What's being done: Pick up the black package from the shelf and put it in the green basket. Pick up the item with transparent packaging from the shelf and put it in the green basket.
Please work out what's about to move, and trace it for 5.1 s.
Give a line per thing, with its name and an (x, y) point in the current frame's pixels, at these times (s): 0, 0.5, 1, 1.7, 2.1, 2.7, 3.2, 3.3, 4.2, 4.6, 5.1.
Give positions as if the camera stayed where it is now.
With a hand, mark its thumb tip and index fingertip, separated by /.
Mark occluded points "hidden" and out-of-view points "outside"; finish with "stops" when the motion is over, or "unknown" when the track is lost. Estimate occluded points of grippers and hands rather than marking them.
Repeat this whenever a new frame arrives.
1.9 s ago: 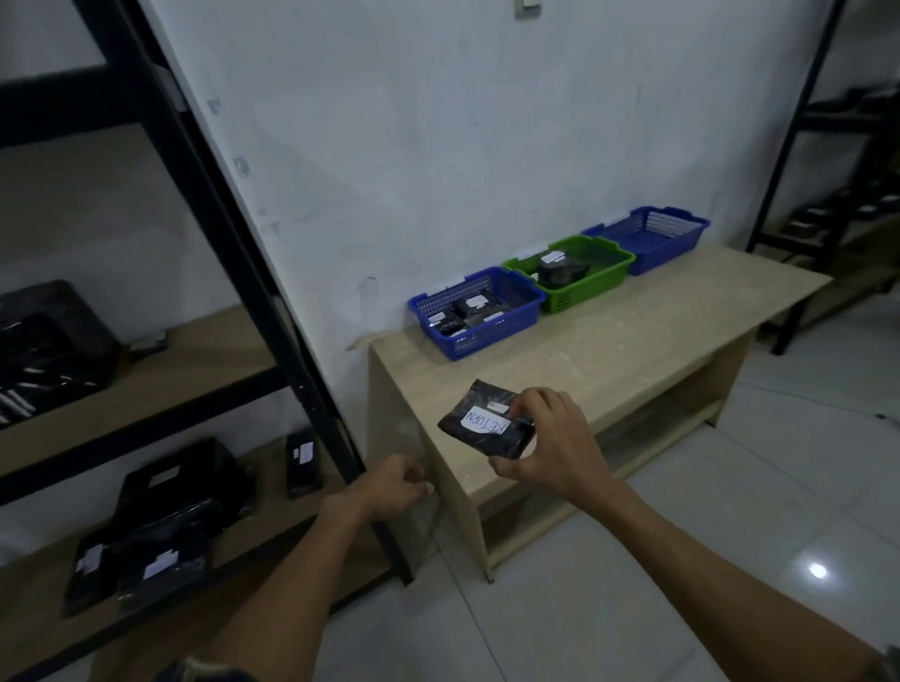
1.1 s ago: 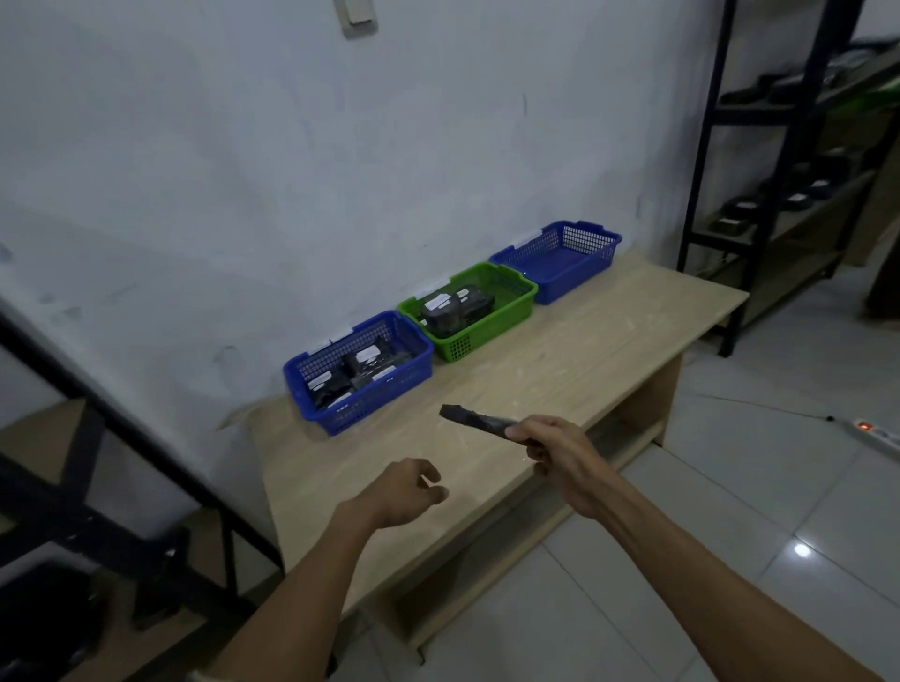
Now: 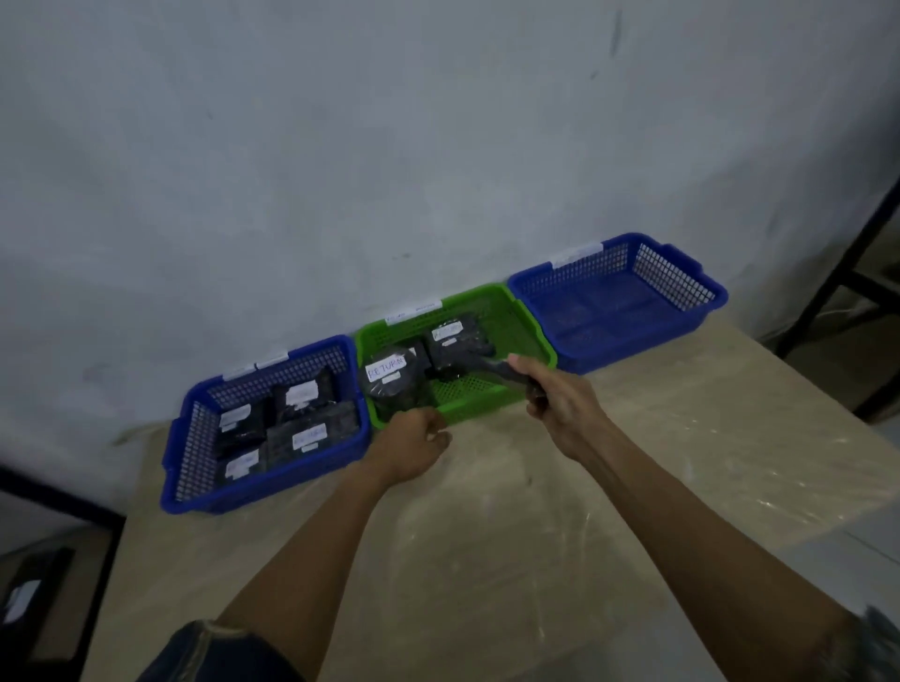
flat black package with RETURN label: (501, 373) (480, 357) (489, 371) (463, 386) (465, 389) (465, 387) (465, 388) (465, 388) (465, 388) hidden hidden
left hand: (447, 434)/(441, 430) (463, 411)/(457, 395) (468, 397)/(462, 405) (461, 404)/(461, 406) (462, 405)/(462, 405) (462, 414)/(466, 406) (465, 436)/(462, 408) (456, 444)/(452, 418) outside outside outside
right hand: (504, 360)/(516, 370) (466, 345)/(497, 357) (487, 365)/(494, 371) (479, 382)/(473, 380) (477, 395)/(479, 394) (474, 394)/(497, 400) (497, 426)/(495, 394) (495, 439)/(497, 413) outside outside outside

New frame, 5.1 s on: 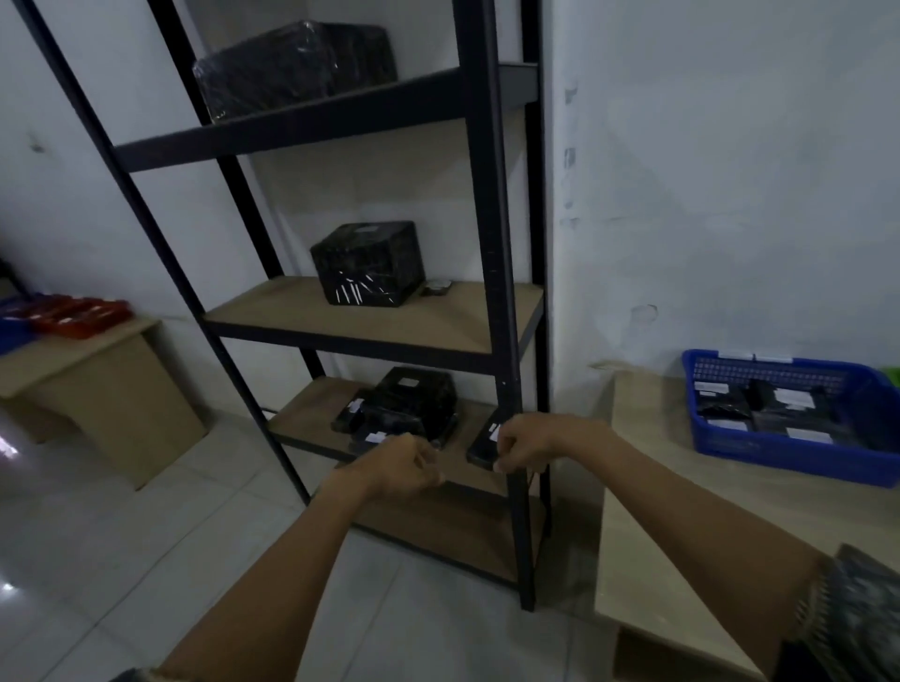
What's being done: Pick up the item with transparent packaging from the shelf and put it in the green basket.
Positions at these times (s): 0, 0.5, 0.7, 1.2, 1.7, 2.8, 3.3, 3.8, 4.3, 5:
small clear-wrapped packet with RETURN label: (437, 287) (437, 287) (437, 287) (437, 287) (437, 287) (440, 315) (420, 322) (418, 325) (414, 316) (401, 323)
left hand: (447, 471)/(439, 462) (393, 359)/(394, 356) (383, 340)/(383, 340) (406, 325)/(408, 319) (405, 320)/(410, 318) (401, 319)/(404, 318) (412, 320)/(407, 319) (411, 325)/(408, 311) (402, 322)/(398, 298) (389, 324)/(388, 317)
right hand: (493, 465)/(505, 458) (398, 344)/(410, 340) (388, 329)/(397, 326) (409, 316)/(420, 312) (421, 303)/(435, 289) (426, 320)/(438, 316) (416, 329)/(419, 324) (409, 331)/(419, 325) (409, 336)/(430, 346) (428, 382)/(434, 370)

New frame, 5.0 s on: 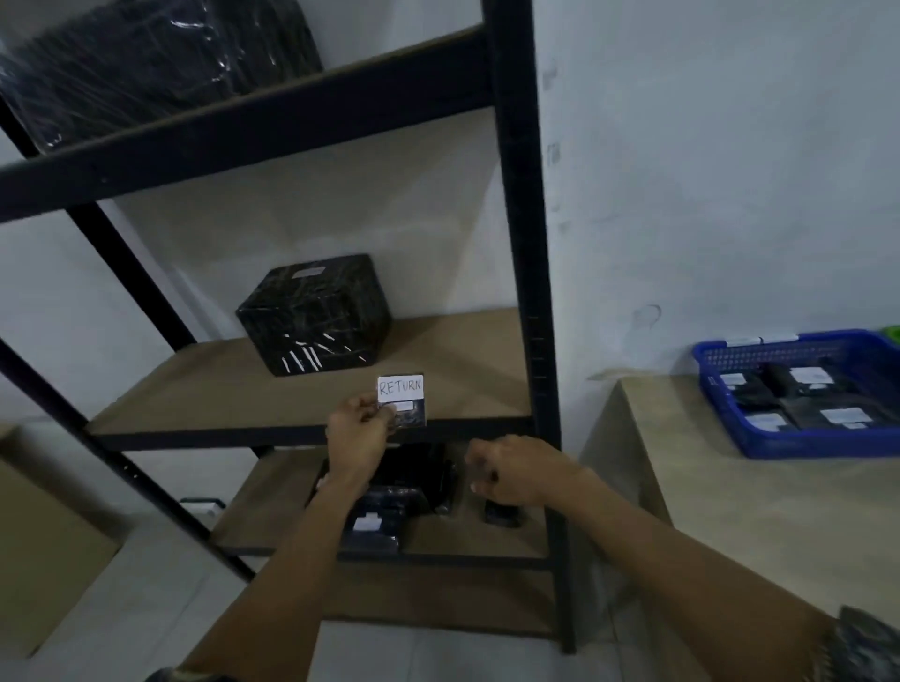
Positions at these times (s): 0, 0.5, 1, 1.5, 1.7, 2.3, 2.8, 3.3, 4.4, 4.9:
small clear-wrapped packet with RETURN label: (402, 399) (545, 515) outside outside outside outside outside outside outside outside
left hand: (392, 408)/(388, 398) (524, 512)/(522, 497) outside outside outside outside outside outside outside outside
right hand: (473, 483)/(471, 459) (674, 650)/(683, 625) outside outside outside outside outside outside outside outside

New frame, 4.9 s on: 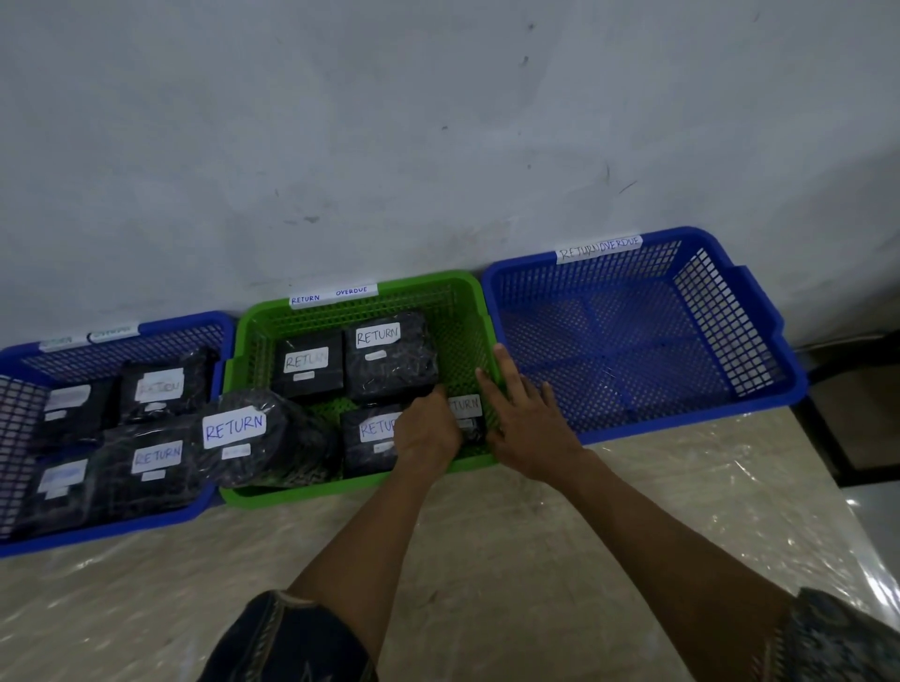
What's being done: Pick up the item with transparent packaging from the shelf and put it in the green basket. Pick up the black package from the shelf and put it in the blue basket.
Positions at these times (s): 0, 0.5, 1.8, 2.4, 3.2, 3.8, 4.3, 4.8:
small clear-wrapped packet with RETURN label: (467, 418) (461, 428) outside hidden hidden hidden hidden hidden
left hand: (451, 424)/(445, 405) (444, 408)/(429, 411) outside outside outside outside outside outside
right hand: (486, 428)/(479, 366) (480, 421)/(482, 359) outside outside outside outside outside outside

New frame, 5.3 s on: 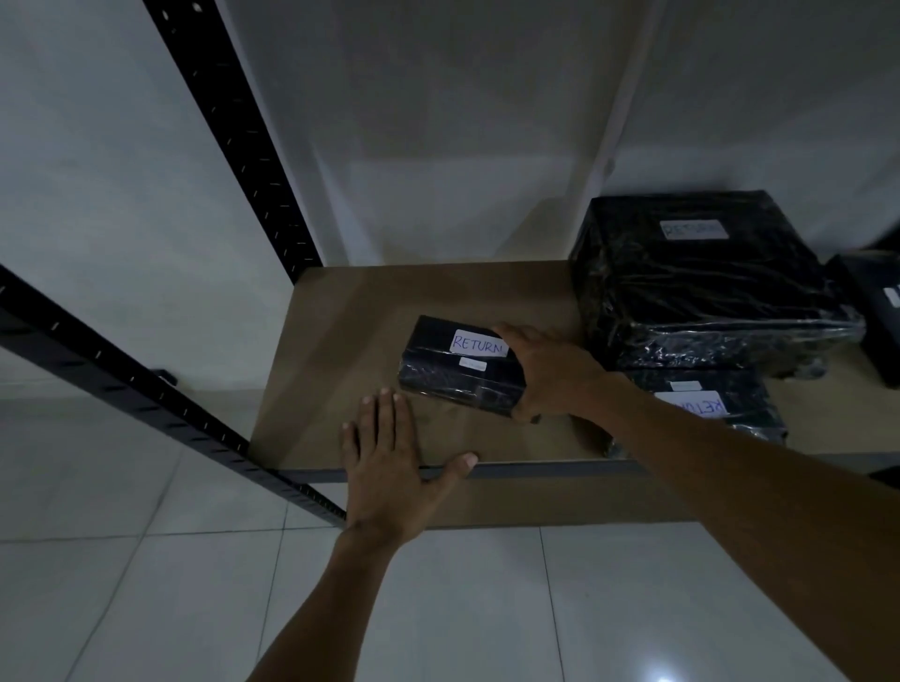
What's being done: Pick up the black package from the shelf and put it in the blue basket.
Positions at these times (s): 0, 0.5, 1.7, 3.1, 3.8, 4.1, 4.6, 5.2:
oblong black box package with RETURN label: (467, 366) (489, 405) hidden hidden hidden hidden outside outside
left hand: (467, 452)/(394, 389) (462, 500)/(405, 421) unknown
right hand: (512, 420)/(493, 318) (535, 480)/(529, 350) unknown

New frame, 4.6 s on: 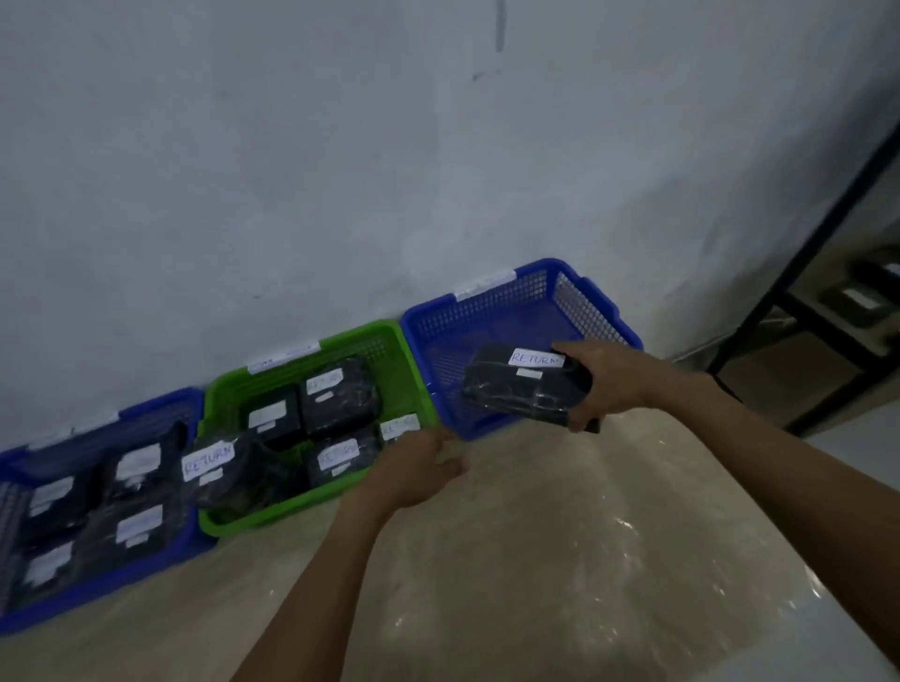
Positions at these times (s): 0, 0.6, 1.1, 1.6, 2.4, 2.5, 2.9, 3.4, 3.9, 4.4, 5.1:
oblong black box package with RETURN label: (529, 382) (475, 363) (462, 349) (460, 345) (460, 345) (460, 344) (461, 343) (463, 342) (469, 343) (469, 343) hidden
left hand: (464, 459)/(456, 432) (513, 418)/(489, 427) (513, 412)/(488, 429) (514, 408)/(489, 426) (514, 407)/(489, 426) (514, 408)/(488, 427) (513, 408)/(486, 428) (514, 408)/(486, 431) (514, 415)/(491, 410) outside/(351, 678) outside
right hand: (562, 427)/(549, 343) (516, 384)/(480, 331) (483, 363)/(467, 327) (482, 357)/(463, 320) (482, 359)/(464, 323) (481, 357)/(463, 321) (496, 359)/(488, 332) (502, 362)/(485, 329) (500, 366)/(484, 328) (416, 543)/(412, 503) outside

